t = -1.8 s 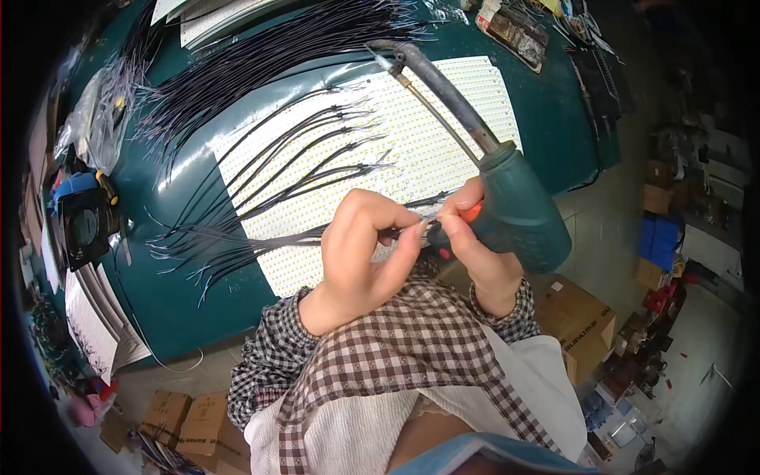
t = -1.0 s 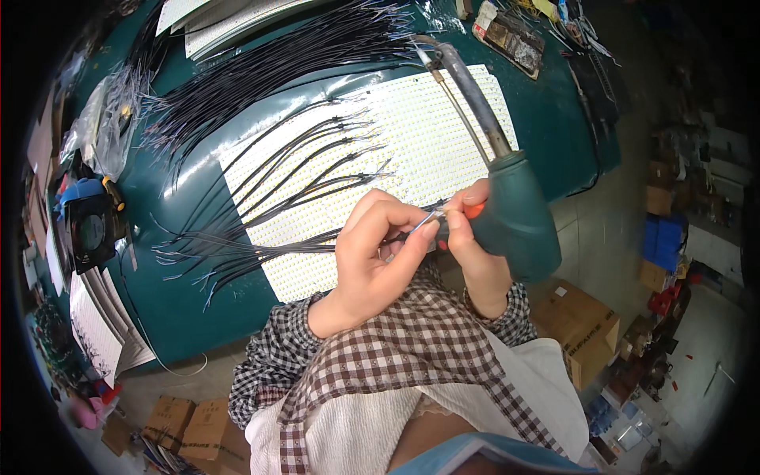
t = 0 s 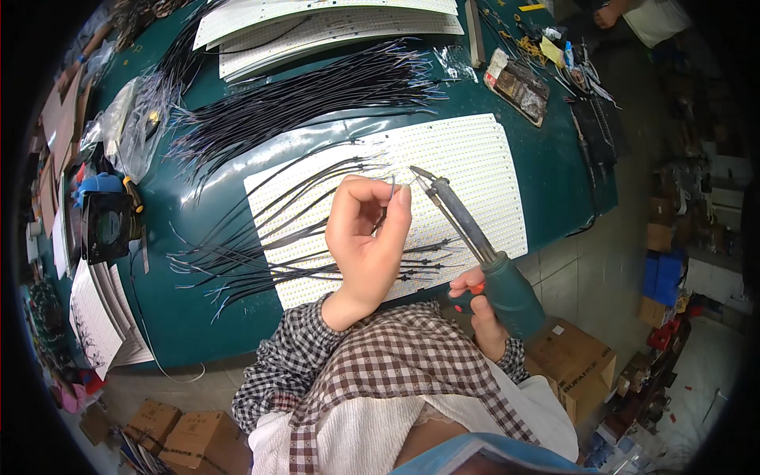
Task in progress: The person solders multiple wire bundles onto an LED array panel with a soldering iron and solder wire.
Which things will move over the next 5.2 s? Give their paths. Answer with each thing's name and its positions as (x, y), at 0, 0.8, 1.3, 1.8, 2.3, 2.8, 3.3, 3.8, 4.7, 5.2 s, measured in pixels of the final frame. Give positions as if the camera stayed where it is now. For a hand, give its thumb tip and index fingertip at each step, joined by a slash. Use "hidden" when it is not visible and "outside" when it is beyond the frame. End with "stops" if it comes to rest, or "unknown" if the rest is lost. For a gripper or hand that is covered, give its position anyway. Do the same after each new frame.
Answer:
green soldering gun: (499, 271) (498, 268) (497, 268) (496, 267) (497, 267) (495, 267) (494, 266) (496, 264) (498, 210) (547, 216)
black two-core cable: (381, 218) (384, 214) (383, 212) (384, 210) (383, 208) (382, 213) (389, 209) (386, 211) (404, 253) (393, 256)
left hand: (403, 195)/(393, 196) (409, 192)/(397, 196) (407, 188)/(402, 191) (409, 192)/(406, 194) (406, 189)/(402, 194) (407, 188)/(396, 192) (403, 195)/(397, 194) (398, 194)/(398, 196) (434, 245)/(426, 245) (421, 241)/(415, 240)
right hand: (464, 300)/(465, 276) (463, 296)/(464, 272) (461, 294)/(463, 272) (461, 294)/(463, 273) (460, 294)/(464, 272) (460, 294)/(464, 270) (458, 293)/(462, 265) (460, 290)/(464, 265) (451, 231)/(474, 193) (503, 229)/(521, 212)

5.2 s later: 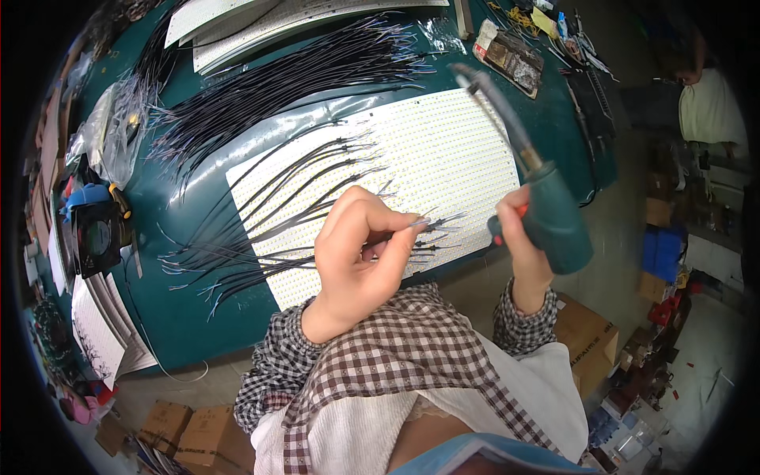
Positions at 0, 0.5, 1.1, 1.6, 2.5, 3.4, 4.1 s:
green soldering gun: (546, 192) (523, 247) (503, 245) (499, 240) (496, 240) stops
black two-core cable: (382, 242) (365, 226) (361, 195) (360, 194) (369, 192) (387, 163) (387, 162)
left hand: (412, 224)/(405, 224) (400, 206)/(386, 203) (384, 174)/(374, 174) (387, 168)/(375, 171) (379, 175)/(378, 171) (383, 174)/(382, 171) (385, 174)/(386, 170)
right hand: (500, 206)/(518, 188) (489, 272)/(497, 250) (474, 272)/(468, 249) (471, 266)/(466, 246) (460, 266)/(465, 242) (467, 262)/(460, 243) (469, 262)/(460, 244)

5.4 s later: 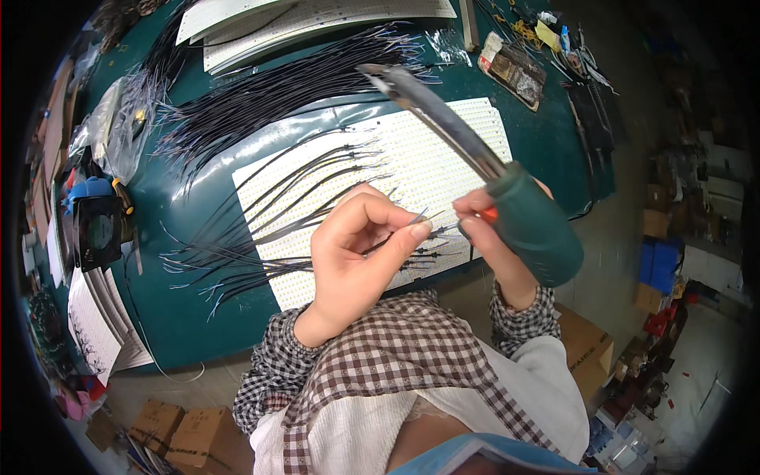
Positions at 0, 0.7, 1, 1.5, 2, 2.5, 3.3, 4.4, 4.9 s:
green soldering gun: (513, 192) (530, 144) (526, 196) (504, 171) (514, 184) (496, 243) (494, 236) (489, 232) (488, 232)
black two-core cable: (386, 240) (386, 245) (392, 245) (399, 241) (362, 214) (347, 199) (353, 197) stops
left hand: (420, 232)/(411, 225) (422, 238)/(413, 233) (417, 237)/(411, 232) (426, 234)/(422, 225) (391, 199)/(379, 189) (361, 176)/(353, 163) (364, 171)/(361, 163) stops
right hand: (459, 220)/(480, 178) (482, 187)/(503, 168) (472, 228)/(482, 210) (450, 223)/(462, 197) (471, 221)/(476, 200) (459, 271)/(458, 251) (465, 265)/(459, 244) stops

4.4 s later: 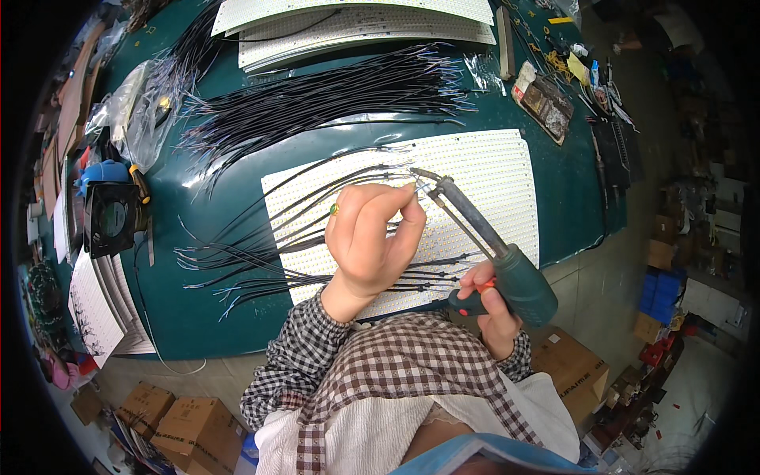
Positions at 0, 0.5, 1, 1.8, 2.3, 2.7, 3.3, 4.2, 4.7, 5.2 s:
green soldering gun: (511, 265) (509, 264) (508, 264) (507, 263) (507, 261) (506, 260) (552, 225) (507, 228) (537, 220) (512, 210)
black two-core cable: (395, 221) (395, 221) (395, 221) (394, 222) (394, 223) (399, 237) (409, 261) (421, 266) stops
right hand: (486, 290)/(478, 274) (485, 290)/(477, 272) (483, 289)/(476, 271) (483, 287)/(475, 271) (483, 287)/(475, 270) (482, 285)/(474, 268) (488, 250)/(503, 218) (484, 229)/(505, 204) (486, 243)/(496, 228) (468, 243)/(475, 223)

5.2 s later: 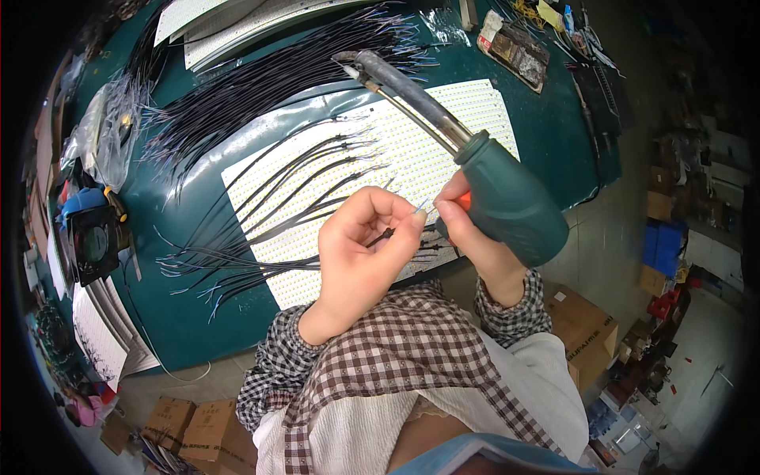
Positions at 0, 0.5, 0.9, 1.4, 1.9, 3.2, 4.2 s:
green soldering gun: (487, 164) (508, 170) (513, 172) (516, 179) (523, 199) (520, 247) (498, 265)
black two-core cable: (386, 234) (415, 214) (425, 216) (402, 244) (378, 245) (368, 223) (376, 216)
left hand: (419, 220)/(412, 217) (416, 218)/(416, 220) (422, 221)/(422, 226) (430, 233)/(421, 232) (412, 235)/(405, 230) (383, 217)/(376, 213) (386, 215)/(381, 212)
right hand: (441, 206)/(445, 183) (451, 214)/(458, 183) (457, 212)/(461, 196) (461, 222)/(465, 199) (477, 232)/(485, 208) (498, 274)/(496, 253) (483, 290)/(483, 268)

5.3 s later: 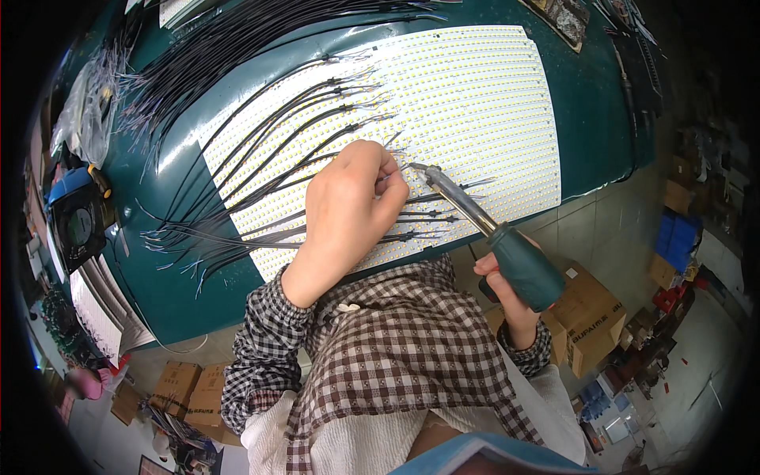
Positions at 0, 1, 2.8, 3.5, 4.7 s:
green soldering gun: (509, 245) (516, 244) (517, 246) (544, 241) (557, 246)
black two-core cable: (387, 175) (386, 175) (387, 170) (362, 157) (362, 157)
black two-core cable: (435, 197) (435, 197) (435, 197) (435, 197) (411, 187)
left hand: (392, 177)/(385, 174) (393, 178)/(384, 174) (391, 174)/(387, 173) (399, 203)/(404, 188) (407, 190)/(403, 184)
right hand: (480, 275)/(502, 233) (486, 276)/(505, 237) (483, 277)/(507, 235) (525, 264)/(514, 254) (538, 272)/(530, 254)

